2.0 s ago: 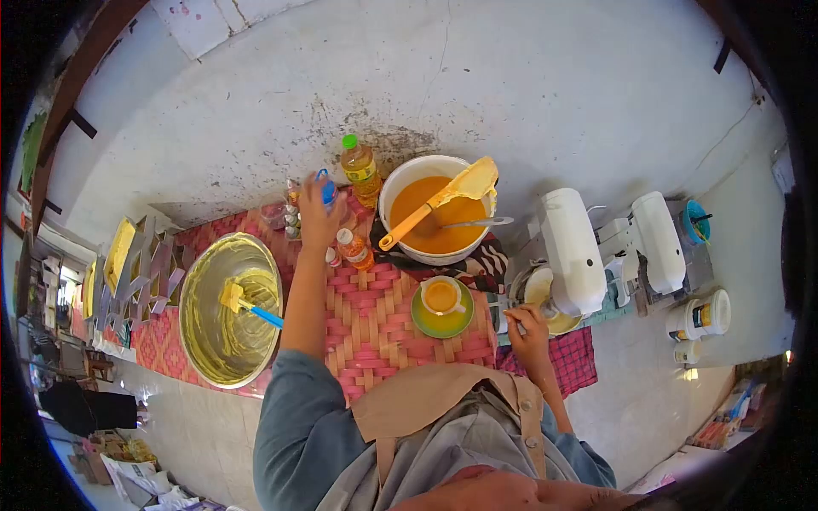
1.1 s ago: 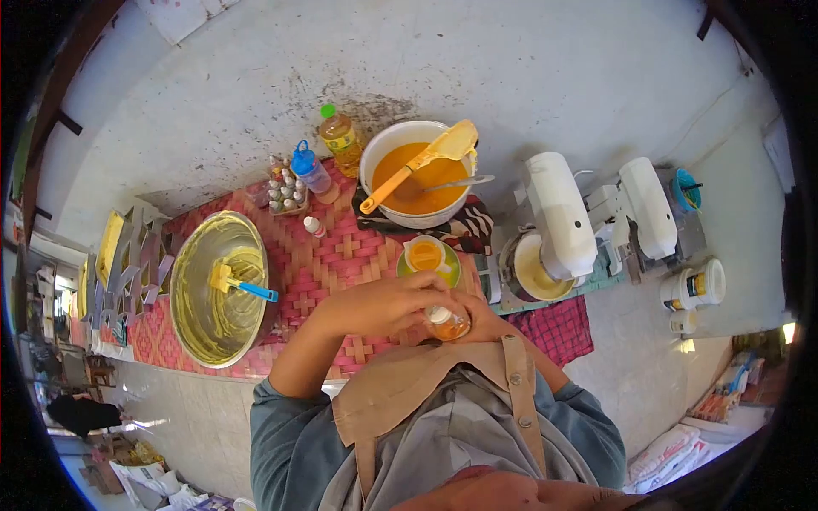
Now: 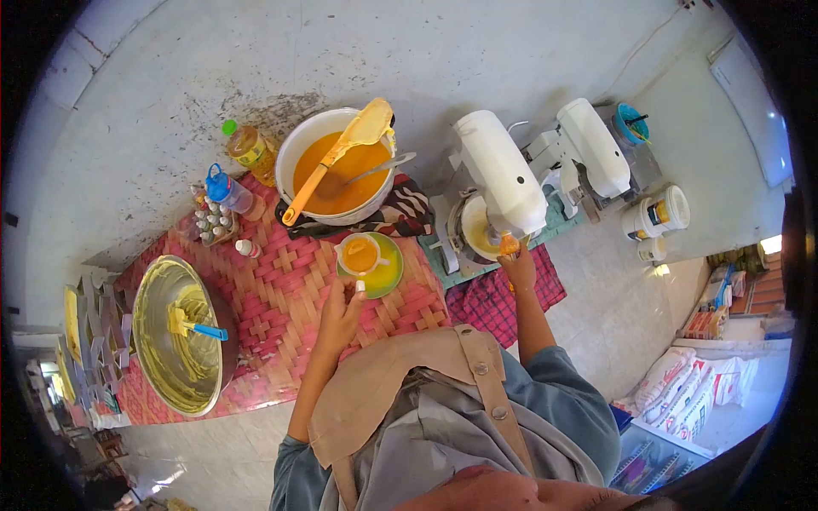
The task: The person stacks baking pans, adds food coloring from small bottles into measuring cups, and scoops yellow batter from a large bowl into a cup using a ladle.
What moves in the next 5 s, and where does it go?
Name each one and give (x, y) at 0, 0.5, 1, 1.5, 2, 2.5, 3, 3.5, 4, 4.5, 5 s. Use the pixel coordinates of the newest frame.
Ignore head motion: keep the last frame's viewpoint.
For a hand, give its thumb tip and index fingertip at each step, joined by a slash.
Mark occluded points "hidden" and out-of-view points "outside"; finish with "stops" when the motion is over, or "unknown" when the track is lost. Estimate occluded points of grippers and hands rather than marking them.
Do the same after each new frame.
clear bottle of orange liquid: (506, 240) (507, 238) (473, 248) (390, 304) (364, 352) (356, 359) (342, 332) (263, 236) (254, 224) stops
wide white bottle cap: (360, 286) (342, 295) (369, 281) (365, 297) (339, 353) (327, 360) (315, 331) (248, 232) (236, 214) stops
left hand: (366, 293)/(360, 286) (346, 301)/(340, 293) (372, 296)/(364, 272) (370, 313)/(367, 289) (335, 371)/(341, 349) (317, 378)/(327, 366) (323, 354)/(309, 322) (257, 238)/(242, 234) (215, 222)/(212, 219) (199, 232)/(194, 227) (330, 352)/(318, 342)
right hand: (500, 259)/(518, 243) (500, 255)/(519, 241) (454, 262)/(475, 229) (387, 325)/(384, 278) (385, 366)/(342, 348) (373, 382)/(329, 356) (344, 372)/(315, 326) (358, 300)/(346, 286) (378, 291)/(368, 282) (374, 297)/(366, 287) (344, 301)/(337, 329)

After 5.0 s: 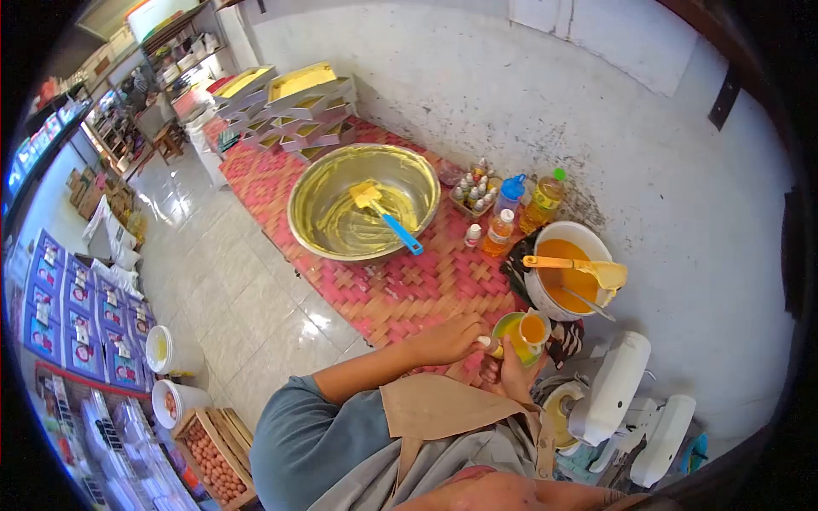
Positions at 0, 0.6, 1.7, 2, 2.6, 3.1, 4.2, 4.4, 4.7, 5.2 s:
small yellow food coloring bottle: (496, 349) (528, 387) (577, 419) (582, 414) stops
small white dropper cap: (484, 341) (522, 376) (493, 352) (489, 351) (513, 322) hidden (538, 301) (488, 304) (468, 344) (471, 345)
left hand: (482, 350)/(485, 336) (521, 384)/(522, 373) (499, 340)/(486, 356) (495, 339)/(485, 355) (521, 306)/(508, 336) (592, 331)/(553, 364) (539, 289)/(531, 320) (485, 294)/(490, 310) (468, 335)/(470, 349) (470, 337)/(472, 349)
right hand: (512, 338)/(487, 345) (539, 378)/(523, 375) (579, 419)/(582, 425) (581, 416)/(588, 421) stops

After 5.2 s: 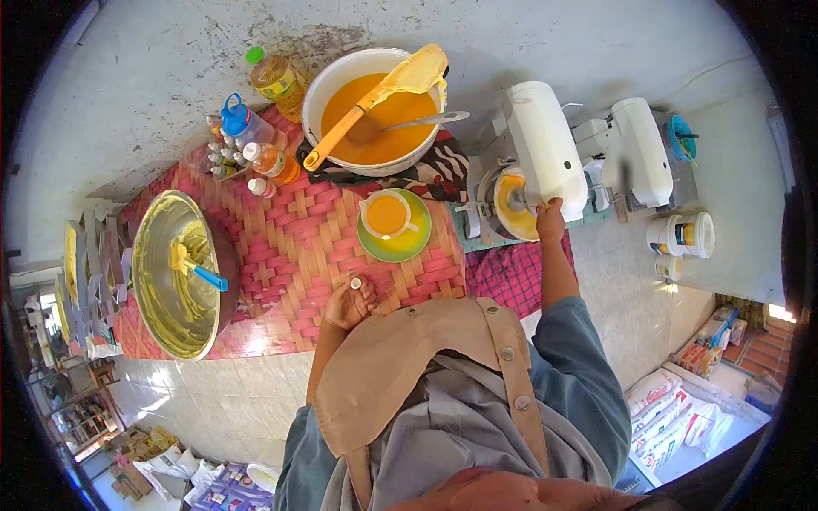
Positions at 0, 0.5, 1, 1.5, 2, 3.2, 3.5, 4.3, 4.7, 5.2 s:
small yellow food coloring bottle: (542, 206) (543, 206) (544, 205) (543, 205) (543, 206) (543, 205) (544, 206) (544, 206) (548, 212) (490, 246)
left hand: (348, 275)/(361, 284) (349, 276)/(360, 283) (350, 278)/(361, 283) (351, 278)/(363, 285) (350, 277)/(362, 283) (350, 277)/(362, 284) (350, 278)/(362, 282) (350, 278)/(363, 284) (353, 280)/(364, 286) (369, 290)/(368, 273)
right hand: (540, 205)/(553, 201) (540, 204)/(553, 201) (541, 206)/(553, 201) (541, 206)/(553, 201) (541, 206)/(553, 201) (541, 207)/(553, 201) (542, 206)/(553, 201) (542, 205)/(553, 201) (543, 207)/(553, 207) (482, 246)/(486, 220)

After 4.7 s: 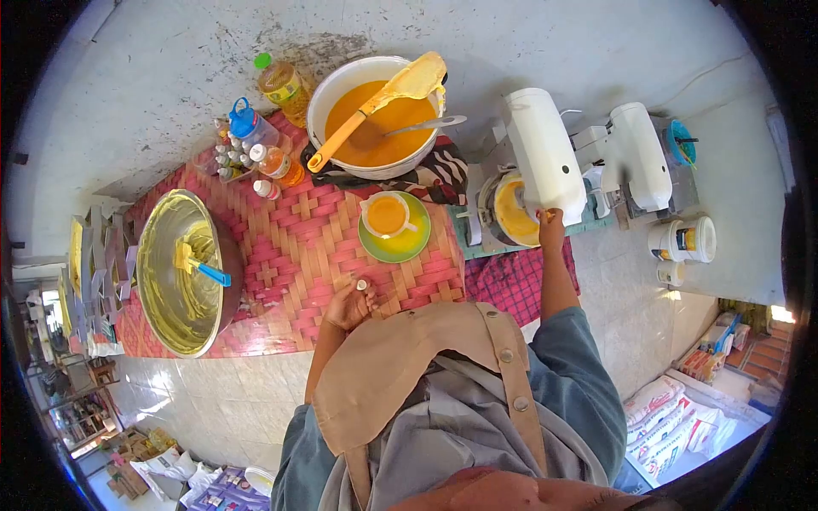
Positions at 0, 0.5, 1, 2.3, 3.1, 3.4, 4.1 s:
small yellow food coloring bottle: (547, 216) (486, 243) (388, 288) hidden hidden hidden hidden
clear plastic measuring cup: (387, 215) (387, 215) (387, 215) (387, 215) (381, 211) (395, 211) (509, 264)
left hand: (354, 279)/(364, 286) (367, 284)/(366, 268) (357, 285)/(364, 285) (220, 158)/(211, 155) (363, 251)/(344, 237) (364, 250)/(347, 235) (367, 247)/(356, 232)
right hand: (541, 211)/(551, 211) (478, 242)/(481, 218) (383, 306)/(373, 286) (440, 227)/(438, 219) (404, 224)/(406, 226) (422, 227)/(419, 232) (522, 283)/(517, 287)

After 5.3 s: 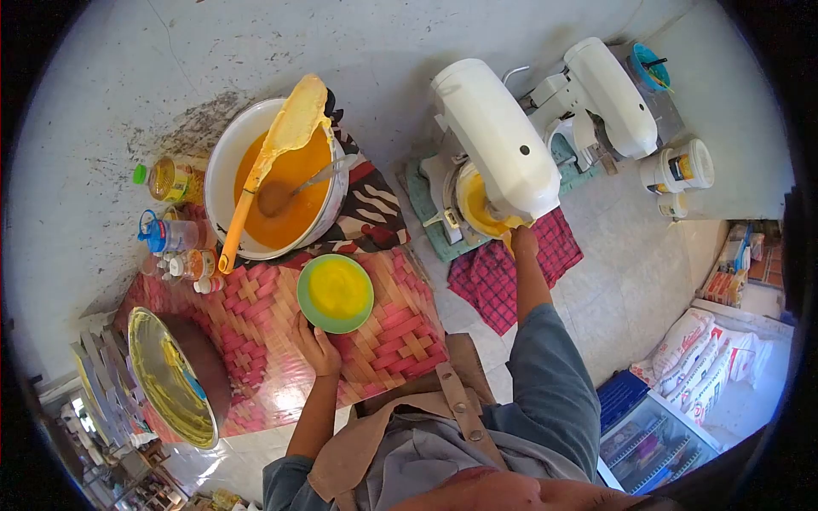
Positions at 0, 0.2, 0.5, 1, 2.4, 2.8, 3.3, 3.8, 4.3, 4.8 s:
clear plastic measuring cup: (507, 225) (503, 224) (508, 227) (512, 265) (304, 304) stops
metal ladle: (313, 180) (313, 180) (313, 180) (313, 180) (266, 176) (310, 183) (330, 187) (330, 192) (349, 283) (356, 241)
left hand: (318, 326)/(304, 311) (318, 326)/(304, 310) (318, 328)/(304, 311) (290, 328)/(273, 317) (293, 358)/(276, 350) (295, 365)/(276, 356) (295, 363)/(279, 354) (295, 362)/(280, 353) stops
right hand: (511, 228)/(517, 234) (507, 224)/(514, 230) (507, 231)/(516, 236) (519, 275)/(515, 272) (254, 186)/(262, 172) (293, 177)/(300, 168) (328, 171)/(327, 175) (352, 173)/(346, 176) (384, 332)/(378, 324) (432, 231)/(416, 232)

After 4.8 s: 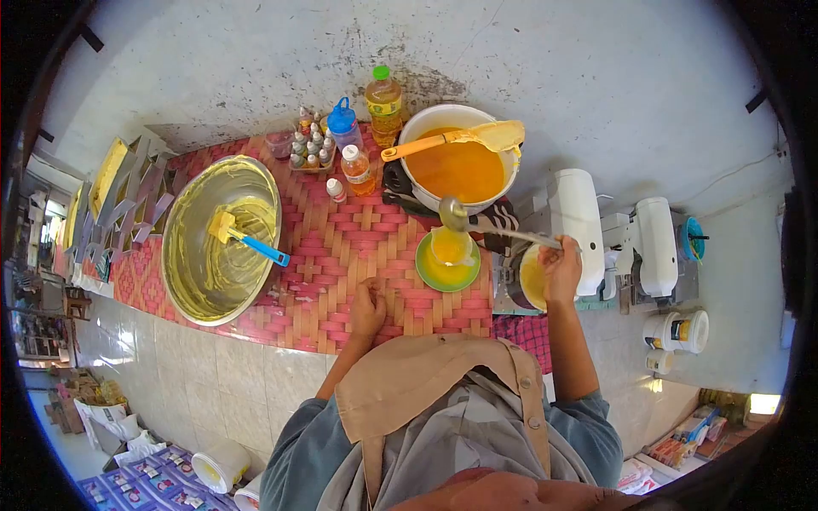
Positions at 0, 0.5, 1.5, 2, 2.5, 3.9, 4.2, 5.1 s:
metal ladle: (497, 231) (485, 180) (507, 205) (492, 262) (500, 178) (511, 234) (495, 267) (482, 186)
right hand: (569, 239)/(558, 237) (516, 187)/(511, 183) (565, 211)/(556, 208) (531, 309)/(530, 304) (540, 196)/(533, 190) (565, 252)/(555, 246) (531, 310)/(530, 304) (516, 184)/(510, 181)

